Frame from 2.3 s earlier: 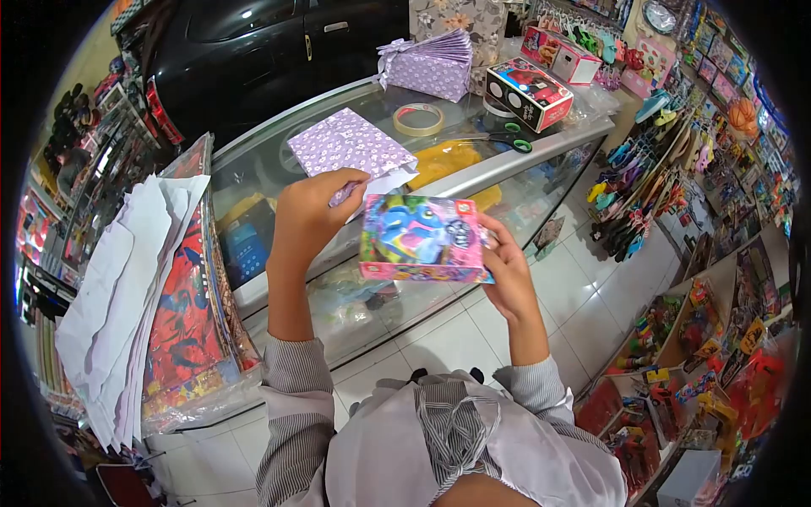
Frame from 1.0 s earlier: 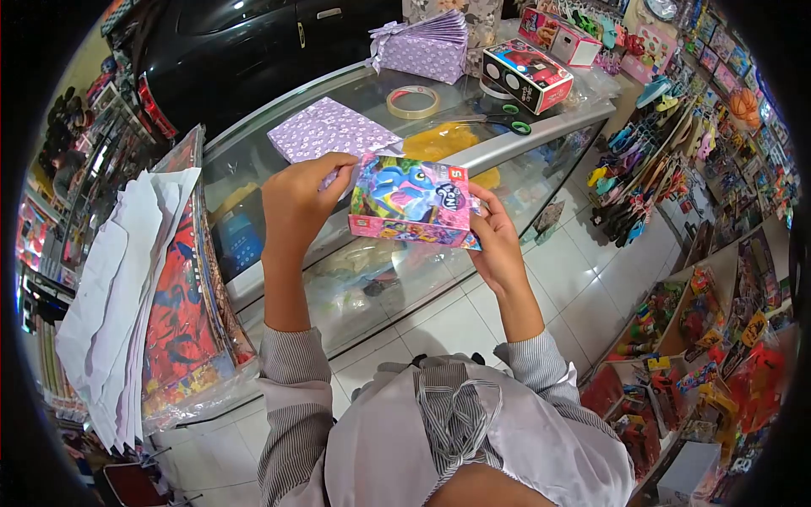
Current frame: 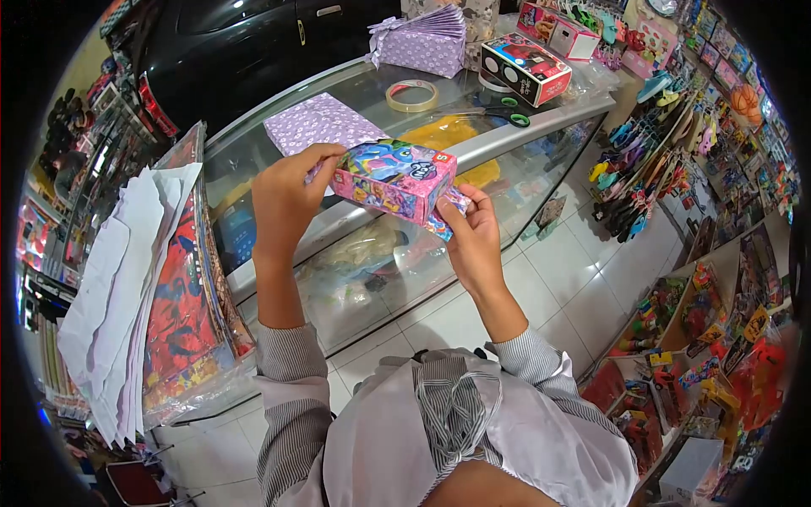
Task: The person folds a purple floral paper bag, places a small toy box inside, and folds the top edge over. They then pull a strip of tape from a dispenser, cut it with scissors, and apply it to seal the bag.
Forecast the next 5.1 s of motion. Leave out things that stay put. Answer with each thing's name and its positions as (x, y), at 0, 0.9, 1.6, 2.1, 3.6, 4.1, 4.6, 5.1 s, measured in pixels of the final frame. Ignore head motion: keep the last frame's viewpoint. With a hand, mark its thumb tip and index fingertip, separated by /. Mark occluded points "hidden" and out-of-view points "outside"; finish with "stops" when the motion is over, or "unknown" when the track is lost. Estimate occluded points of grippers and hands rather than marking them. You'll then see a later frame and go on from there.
purple floral paper bag: (322, 131) (332, 132) (322, 126) (320, 119) (357, 51) (366, 65) (374, 66) (385, 60)
pink toy box with blue pony picture: (394, 181) (365, 194) (343, 184) (344, 173) hidden hidden hidden (387, 68)
left hand: (331, 160)/(336, 149) (322, 167)/(327, 160) (273, 147)/(288, 139) (294, 163)/(299, 152) (387, 85)/(345, 52) (326, 60)/(294, 43) (335, 58)/(314, 54) (363, 86)/(314, 43)
right hand: (442, 201)/(456, 185) (377, 222)/(406, 219) (380, 236)/(380, 214) (374, 196)/(361, 145) (350, 80)/(370, 34) (385, 37)/(403, 13) (404, 41)/(413, 23) (427, 73)/(445, 42)

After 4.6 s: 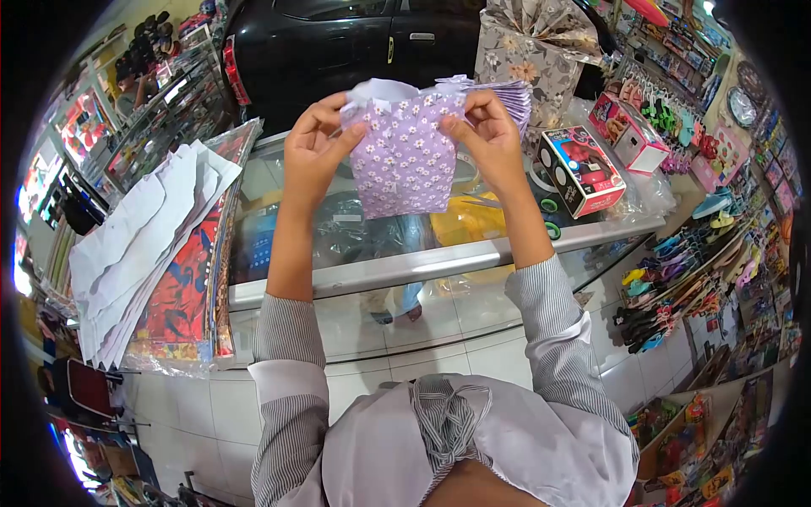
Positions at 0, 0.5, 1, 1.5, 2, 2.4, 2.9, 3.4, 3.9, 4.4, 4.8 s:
purple floral paper bag: (403, 150) (407, 155) (397, 130) (407, 139) (414, 141) (429, 128) (433, 115) (424, 116) (418, 109) stops
left hand: (365, 132)/(345, 122) (377, 178)/(337, 119) (361, 99)/(341, 69) (359, 101)/(349, 94) (377, 98)/(366, 68) (405, 85)/(403, 73) (411, 81)/(418, 62) (429, 96)/(436, 61) (433, 87)/(443, 68) (443, 74)/(452, 67) (456, 71)/(473, 56)
right hand: (443, 127)/(459, 107) (449, 177)/(480, 145) (435, 90)/(449, 59) (451, 89)/(458, 84) (454, 97)/(462, 73) (473, 91)/(484, 71) (484, 87)/(486, 80) (449, 106)/(468, 89) (447, 108)/(460, 93) (442, 107)/(458, 99) (453, 103)/(460, 92)

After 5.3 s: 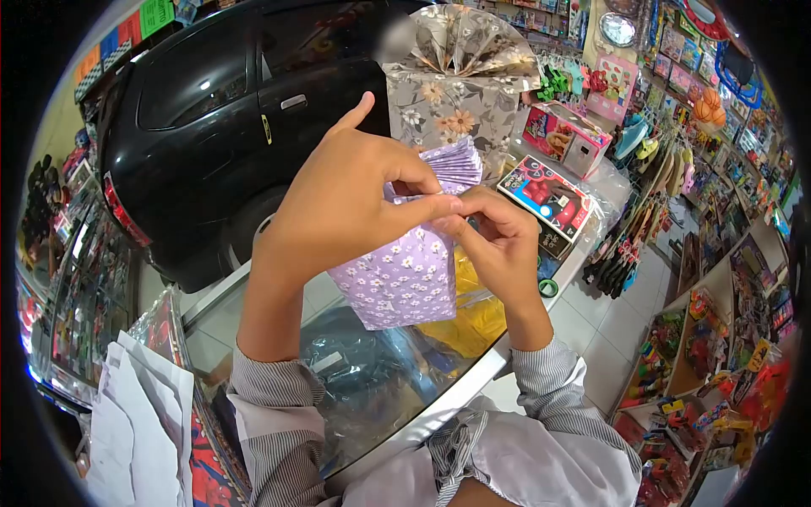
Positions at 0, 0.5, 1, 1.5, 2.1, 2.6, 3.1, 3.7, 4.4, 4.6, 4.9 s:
purple floral paper bag: (400, 269) (422, 251) (431, 248) (424, 259) (415, 253) (410, 284) stops
left hand: (431, 212)/(426, 198) (385, 233)/(372, 169) (383, 235)/(370, 214) (369, 222)/(369, 204) (374, 227)/(371, 182) (362, 229)/(366, 207) (376, 243)/(375, 211) (382, 242)/(379, 220) (381, 240)/(389, 224) stops
right hand: (437, 223)/(440, 213) (466, 189)/(466, 166) (478, 189)/(482, 167) (464, 202)/(474, 176) (463, 207)/(462, 183) (471, 212)/(460, 198) (462, 236)/(466, 226) (438, 227)/(431, 209) (439, 229)/(436, 215) (426, 227)/(429, 210) (427, 230)/(428, 212)

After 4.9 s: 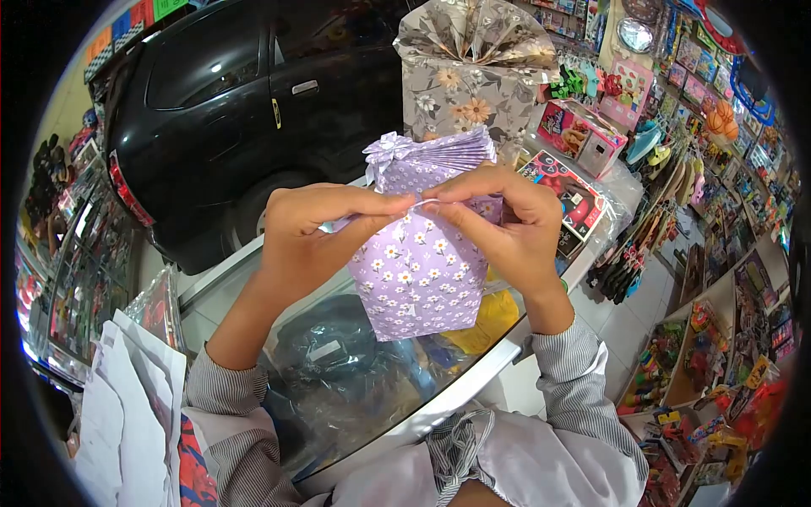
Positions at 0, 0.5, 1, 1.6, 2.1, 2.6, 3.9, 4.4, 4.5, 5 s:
purple floral paper bag: (418, 270) (423, 269) (423, 273) (421, 276) (427, 271) (441, 271) (436, 260) (446, 274) (449, 278) (468, 302)
left hand: (392, 220)/(400, 199) (397, 230)/(402, 194) (382, 226)/(398, 201) (361, 231)/(388, 212) (385, 229)/(387, 159) (407, 228)/(413, 210) (416, 237)/(422, 220) (428, 275)/(440, 238) (431, 276)/(445, 250) (466, 343)/(463, 333)
right hand: (439, 215)/(442, 195) (458, 217)/(450, 184) (479, 216)/(459, 193) (497, 221)/(470, 208) (476, 228)/(473, 204) (494, 235)/(496, 214) (480, 218)/(479, 194) (473, 264)/(472, 245) (478, 272)/(478, 253) (504, 354)/(510, 342)

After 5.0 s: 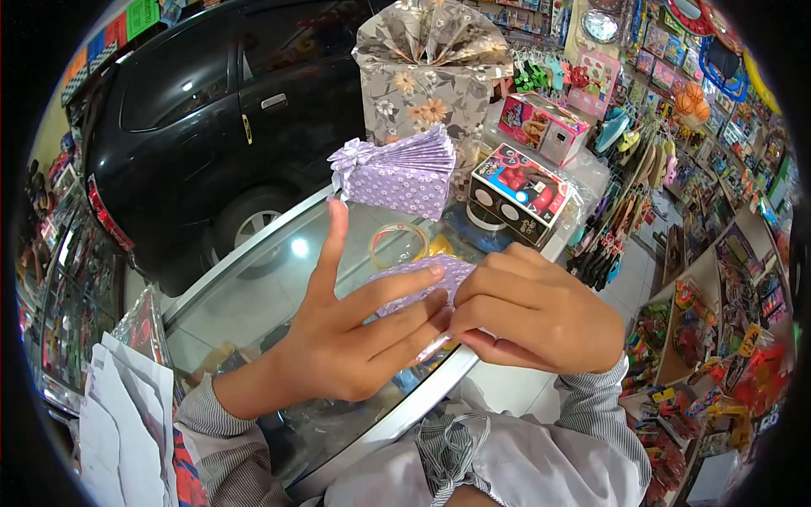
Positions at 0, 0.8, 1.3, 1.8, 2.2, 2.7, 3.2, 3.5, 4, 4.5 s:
purple floral paper bag: (424, 289) (440, 304) (396, 251) (365, 245) (328, 206) (397, 249) (394, 263) (390, 264) (381, 253) (385, 247)
left hand: (428, 329)/(424, 319) (432, 346)/(435, 331) (356, 226)/(350, 218) (317, 205)/(315, 197) (279, 165)/(282, 161) (347, 200)/(348, 192) (364, 232)/(367, 202) (365, 231)/(364, 214) (350, 217)/(351, 199) (327, 219)/(331, 197)
right hand: (466, 336)/(468, 323) (497, 346)/(501, 341) (551, 192)/(546, 203) (495, 127)/(500, 125) (484, 124)/(482, 123) (434, 168)/(420, 146) (435, 216)/(430, 196) (406, 220)/(404, 201) (406, 200)/(398, 179) (423, 188)/(410, 172)

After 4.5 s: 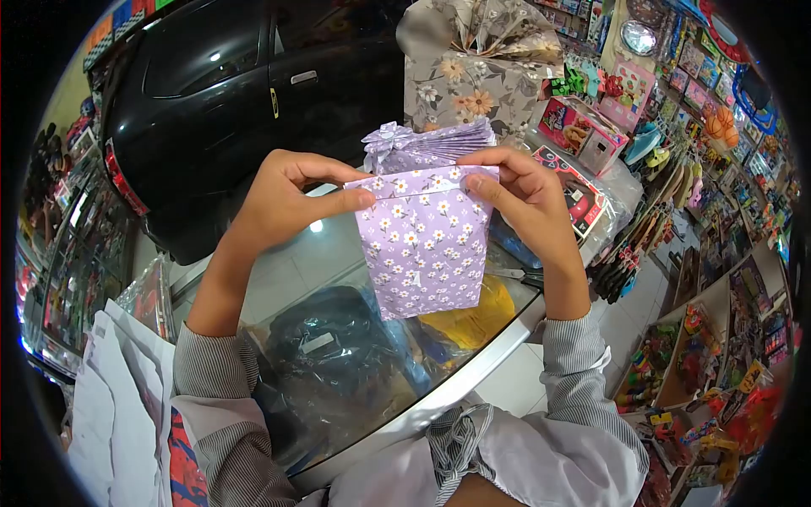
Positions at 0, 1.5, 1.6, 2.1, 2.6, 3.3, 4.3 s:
purple floral paper bag: (424, 241) (421, 241) (423, 244) (422, 248) (418, 234) (354, 234) (339, 273)
roll of clear tape: (434, 241) (434, 241) (434, 241) (434, 241) (434, 241) (434, 241) (471, 255)
left hand: (364, 204)/(370, 180) (394, 197)/(395, 173) (404, 194)/(404, 173) (403, 189)/(399, 174) (390, 182)/(386, 167) (293, 202)/(291, 194) (301, 230)/(284, 159)
right hand: (472, 183)/(459, 164) (474, 174)/(468, 168) (462, 180)/(458, 166) (436, 182)/(427, 162) (448, 165)/(438, 148) (445, 185)/(426, 144) (513, 281)/(503, 268)

